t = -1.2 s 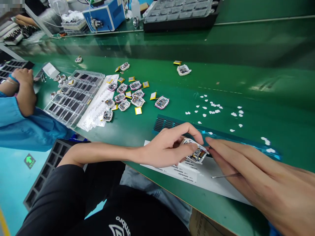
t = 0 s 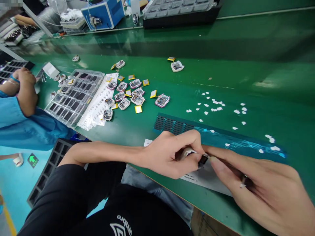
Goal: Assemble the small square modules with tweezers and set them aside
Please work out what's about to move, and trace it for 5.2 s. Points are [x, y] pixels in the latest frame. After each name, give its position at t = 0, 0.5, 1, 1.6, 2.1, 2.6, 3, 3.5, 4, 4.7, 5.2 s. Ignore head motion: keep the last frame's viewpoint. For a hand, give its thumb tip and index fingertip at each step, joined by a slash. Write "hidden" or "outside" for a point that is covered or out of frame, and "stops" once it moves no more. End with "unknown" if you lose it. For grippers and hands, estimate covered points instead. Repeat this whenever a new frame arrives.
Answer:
small square white module with battery: [195, 157] [194, 157] [195, 155] [198, 159] [204, 157] [205, 161] [200, 151] [200, 151] [201, 156] stops
metal tweezers: [243, 180] [242, 171] [253, 182] [249, 158] [249, 155] [242, 151] [237, 148] [232, 145] [238, 143] [247, 140] [248, 140]
left hand: [199, 158]/[194, 157] [199, 156]/[193, 150] [197, 157]/[193, 149] [199, 163]/[202, 156] [210, 159]/[204, 147] [215, 163]/[204, 156] [208, 150]/[200, 149] [205, 148]/[199, 147] [203, 170]/[215, 153] [204, 169]/[203, 159] [202, 165]/[201, 160]
right hand: [213, 162]/[193, 143] [215, 170]/[207, 158] [218, 159]/[209, 144] [204, 154]/[200, 157] [214, 145]/[207, 160] unknown

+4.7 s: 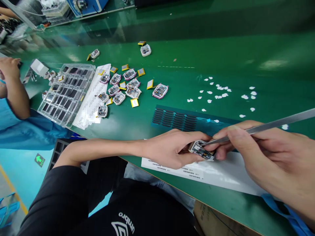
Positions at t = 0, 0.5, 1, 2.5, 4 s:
small square white module with battery: [202, 150] [203, 150] [198, 118] [183, 91] [184, 110]
metal tweezers: [258, 129] [260, 129] hidden [287, 165] hidden
left hand: [208, 163]/[206, 152] [205, 159]/[204, 154] [198, 116]/[206, 114] [181, 92]/[186, 98] [208, 106]/[172, 114]

